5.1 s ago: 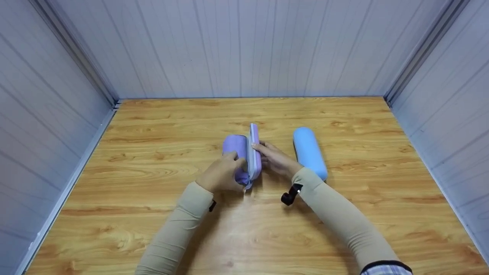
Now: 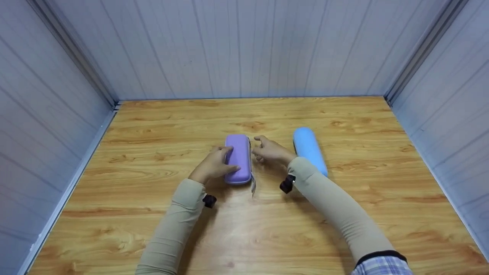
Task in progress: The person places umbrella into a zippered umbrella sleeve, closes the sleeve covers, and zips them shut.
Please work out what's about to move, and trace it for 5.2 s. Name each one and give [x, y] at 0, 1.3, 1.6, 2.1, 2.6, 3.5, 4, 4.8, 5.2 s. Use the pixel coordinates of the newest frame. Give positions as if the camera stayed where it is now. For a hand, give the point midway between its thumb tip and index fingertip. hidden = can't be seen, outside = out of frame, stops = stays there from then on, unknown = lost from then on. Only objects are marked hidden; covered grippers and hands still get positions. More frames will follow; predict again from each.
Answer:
right hand: [250, 143] [248, 144] [249, 143] [250, 142] [252, 136] [249, 131] [244, 130] [239, 129] [238, 130]

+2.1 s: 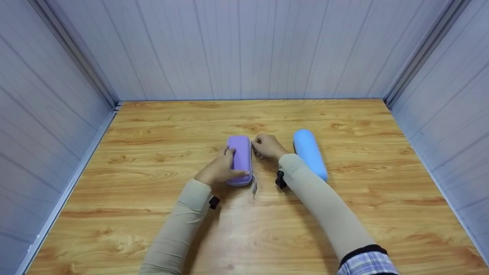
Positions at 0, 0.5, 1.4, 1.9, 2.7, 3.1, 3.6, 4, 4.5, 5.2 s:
right hand: [250, 144] [251, 138] [249, 133] [244, 131] [239, 131] [238, 131] [240, 130] [243, 135] [244, 144] [242, 147]

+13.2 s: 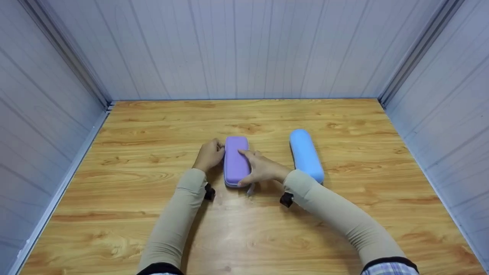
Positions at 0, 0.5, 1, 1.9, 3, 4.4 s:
left hand: [221, 147] [220, 150] [219, 151] [219, 163] [218, 174] [218, 183]

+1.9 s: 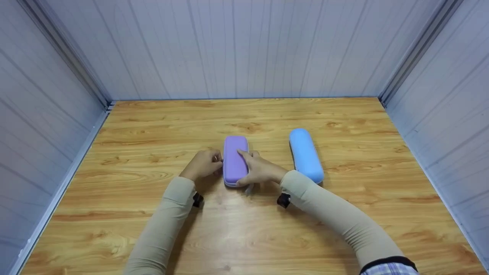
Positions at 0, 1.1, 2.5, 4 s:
left hand: [219, 163] [218, 174] [217, 182] [227, 192]

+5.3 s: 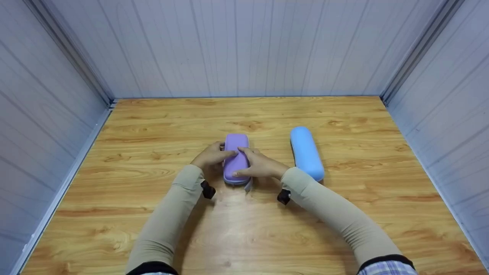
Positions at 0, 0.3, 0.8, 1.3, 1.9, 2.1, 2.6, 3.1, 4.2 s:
right hand: [234, 158] [234, 158] [237, 161] [231, 180] [228, 179] [227, 179] [228, 181] [230, 183] [245, 183]

